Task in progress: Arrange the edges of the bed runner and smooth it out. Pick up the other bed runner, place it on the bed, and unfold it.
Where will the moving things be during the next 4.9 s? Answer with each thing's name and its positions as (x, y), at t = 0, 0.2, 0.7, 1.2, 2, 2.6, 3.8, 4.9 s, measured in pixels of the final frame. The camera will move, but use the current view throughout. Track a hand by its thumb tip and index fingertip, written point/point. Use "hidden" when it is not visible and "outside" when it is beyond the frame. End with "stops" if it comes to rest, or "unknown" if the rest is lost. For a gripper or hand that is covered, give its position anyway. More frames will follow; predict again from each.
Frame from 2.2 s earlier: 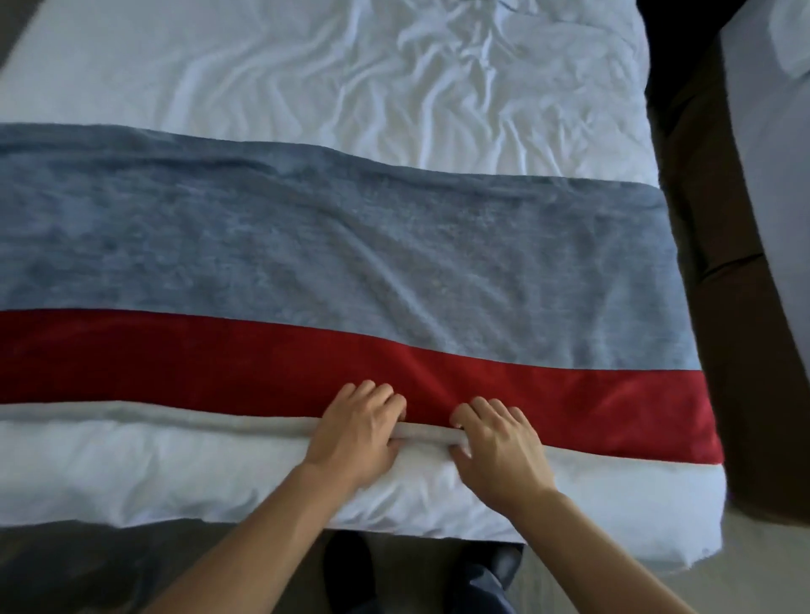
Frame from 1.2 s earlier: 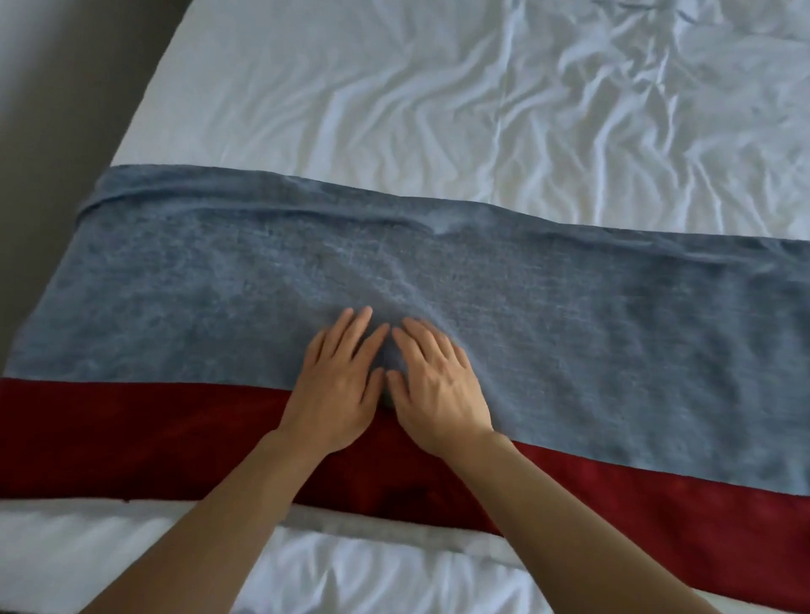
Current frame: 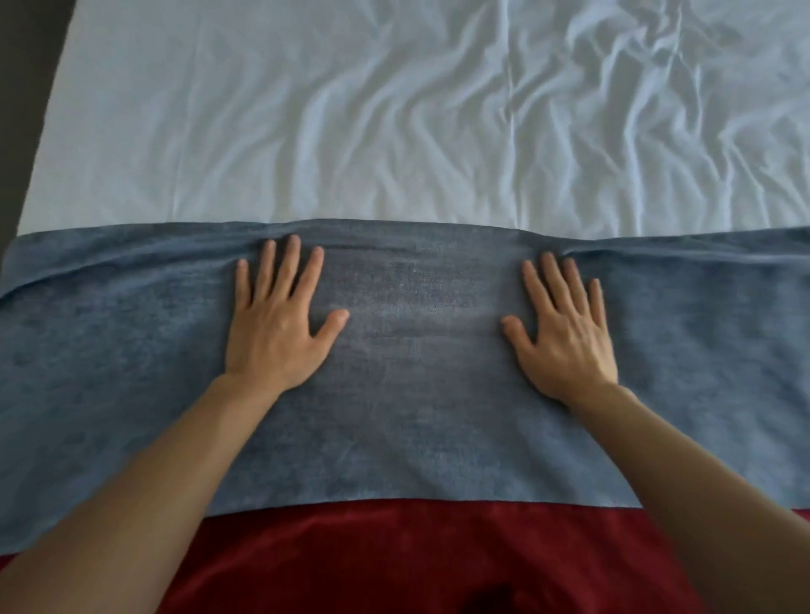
blue-gray and red bed runner: (468, 405) (462, 405) (524, 393) (708, 401) hidden hidden hidden hidden
left hand: (342, 309)/(314, 251) (399, 314)/(368, 253) (678, 378)/(668, 319) outside/(792, 302) unknown
right hand: (507, 316)/(532, 263) (569, 321)/(601, 271) (717, 365)/(736, 312) outside unknown

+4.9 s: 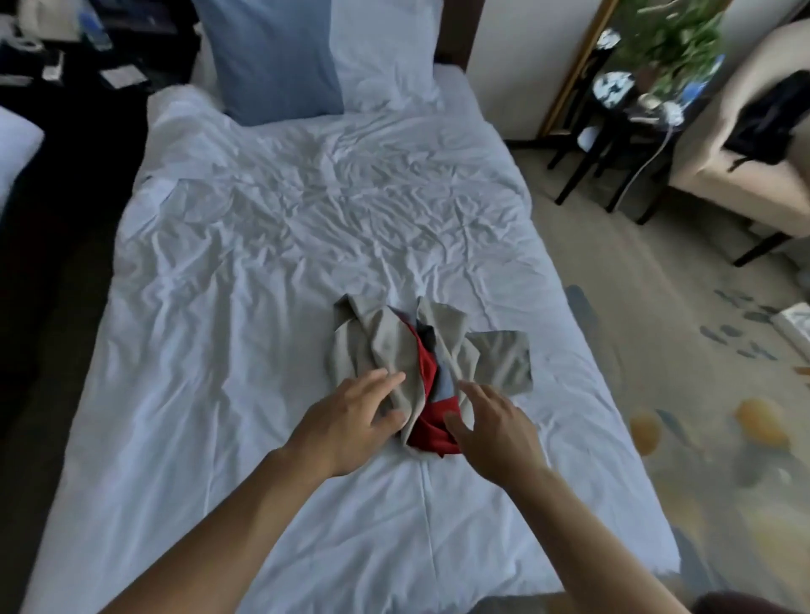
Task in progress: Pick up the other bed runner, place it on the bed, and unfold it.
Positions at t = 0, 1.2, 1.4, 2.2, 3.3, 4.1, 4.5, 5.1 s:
blue-gray and red bed runner with gray backing: (424, 367) (409, 369) (393, 372) (372, 380) (342, 405) (317, 397) (332, 397) (347, 382)
left hand: (403, 408)/(402, 367) (304, 372)/(304, 371) (251, 400)/(252, 399) (271, 352)/(266, 350) (292, 359)/(287, 357) (274, 382)/(258, 379) (227, 368)/(226, 367) (259, 334)/(262, 326)
right hand: (451, 411)/(459, 378) (339, 375)/(336, 367) (329, 363)/(325, 356) (285, 394)/(288, 395) (312, 323)/(319, 318) (247, 296)/(254, 314) (264, 352)/(275, 328) (269, 370)/(272, 369)

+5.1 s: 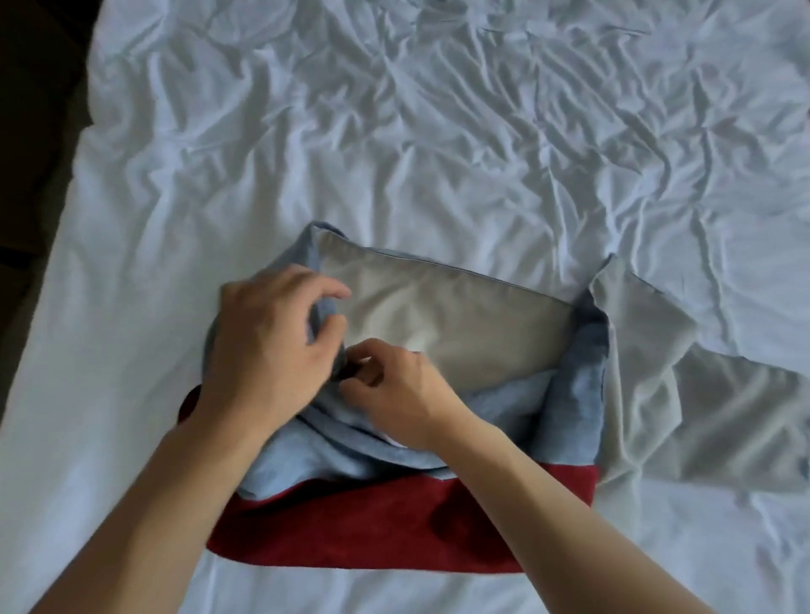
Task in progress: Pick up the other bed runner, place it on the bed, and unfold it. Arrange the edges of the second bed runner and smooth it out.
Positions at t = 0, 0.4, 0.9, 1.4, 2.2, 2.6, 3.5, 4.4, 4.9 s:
blue-gray and red bed runner with gray backing: (475, 411) (464, 395) (489, 419) (521, 420) (714, 487) (740, 509) (761, 397) outside outside
left hand: (333, 314)/(339, 295) (526, 436)/(510, 418) (508, 367)/(496, 351) (684, 381)/(659, 351) outside outside outside outside outside
right hand: (343, 379)/(346, 372) (570, 360)/(575, 335) (600, 350)/(609, 365) outside outside outside outside outside outside

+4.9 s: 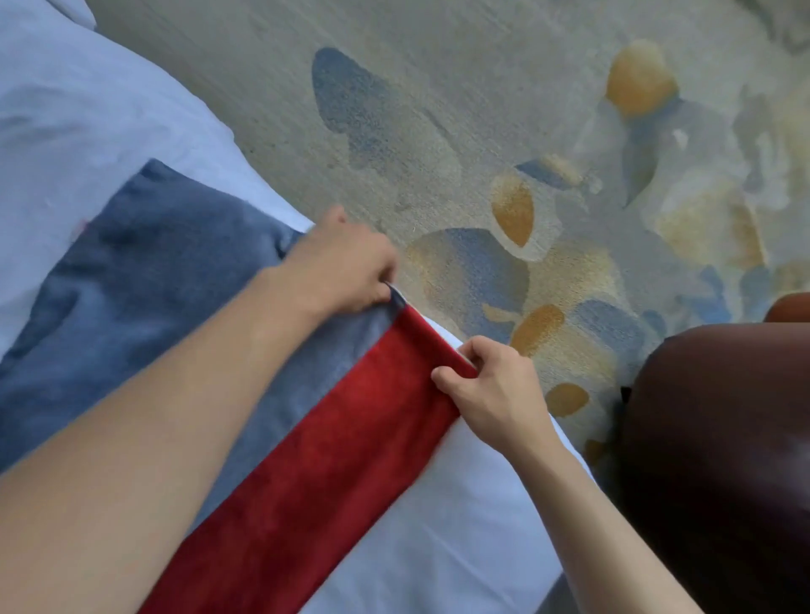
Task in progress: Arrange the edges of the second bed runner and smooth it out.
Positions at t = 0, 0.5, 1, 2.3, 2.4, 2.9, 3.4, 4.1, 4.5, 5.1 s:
blue-gray and red bed runner with gray backing: (202, 443) (222, 415) (202, 480) (296, 380) (293, 381) (208, 443) (7, 601) outside outside outside
left hand: (393, 286)/(383, 282) (479, 330)/(474, 327) (276, 228)/(278, 219) (342, 179)/(340, 184) (345, 181)/(341, 185) (214, 175)/(212, 166) outside outside outside outside
right hand: (439, 372)/(454, 376) (498, 379)/(510, 388) (410, 290)/(416, 297) (466, 292)/(464, 296) (467, 292)/(466, 284) (362, 260)/(363, 240) (0, 377)/outside outside outside outside

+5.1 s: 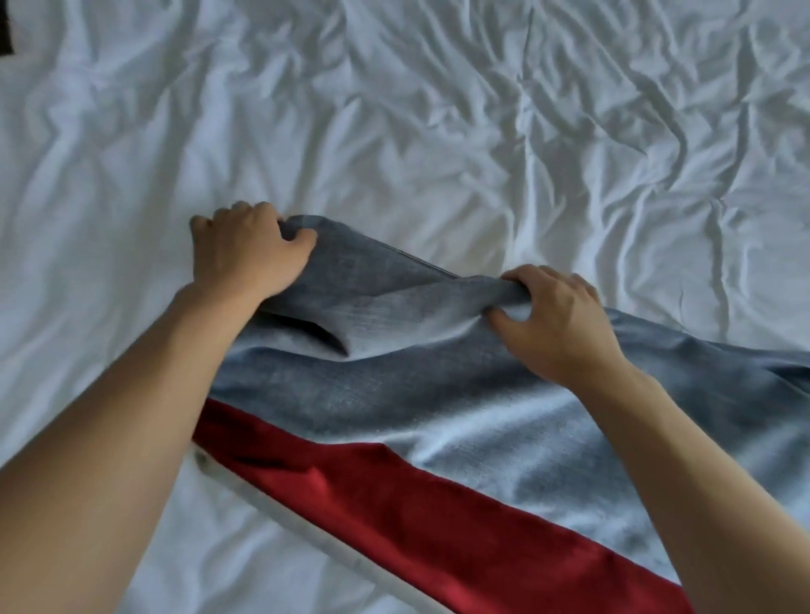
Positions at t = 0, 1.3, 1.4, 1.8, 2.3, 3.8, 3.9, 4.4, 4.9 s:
blue-gray and red bed runner with gray backing: (494, 424) (517, 482) (553, 497) (571, 510) (688, 555) (525, 528) (525, 515) (510, 491) (368, 447)
left hand: (303, 226)/(276, 237) (336, 318)/(340, 325) (391, 344)/(376, 344) (442, 354)/(428, 361) (554, 372)/(533, 382) (251, 377)/(241, 387) (264, 381)/(250, 352) (305, 313)/(307, 316) (73, 375)/(75, 331)
right hand: (489, 307)/(502, 290) (481, 367)/(464, 379) (512, 381)/(491, 394) (456, 333)/(444, 305) (644, 421)/(623, 392) (483, 351)/(459, 294) (463, 363)/(440, 320) (392, 283)/(403, 289) (302, 301)/(294, 288)

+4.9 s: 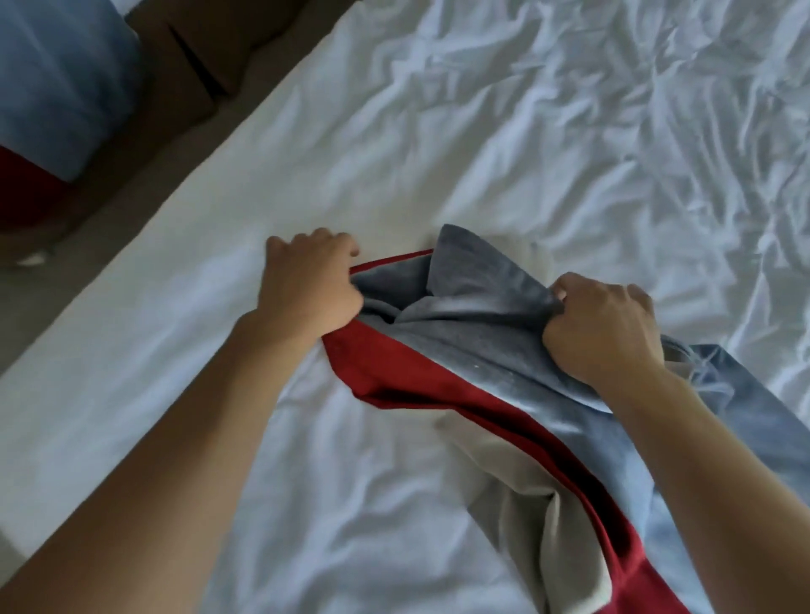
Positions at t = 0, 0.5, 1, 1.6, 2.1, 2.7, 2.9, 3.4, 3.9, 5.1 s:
blue-gray and red bed runner with gray backing: (595, 456) (530, 396) (502, 391) (370, 307) (272, 235) (287, 242) (273, 233) (285, 245) (352, 264) (630, 459)
left hand: (344, 279)/(353, 245) (301, 219)/(295, 229) (251, 241)/(233, 240) (222, 156)/(214, 154) (99, 167)/(99, 179) (101, 205)/(103, 208) (61, 178)/(66, 197) (73, 229)/(69, 233) (232, 150)/(231, 142) (673, 315)/(657, 323)
right hand: (566, 310)/(551, 295) (480, 222)/(493, 239) (441, 230)/(454, 201) (318, 112)/(321, 115) (255, 76)/(254, 52) (215, 125)/(220, 138) (188, 100)/(192, 109) (188, 126)/(191, 130) (328, 143)/(322, 130) (765, 398)/(762, 417)

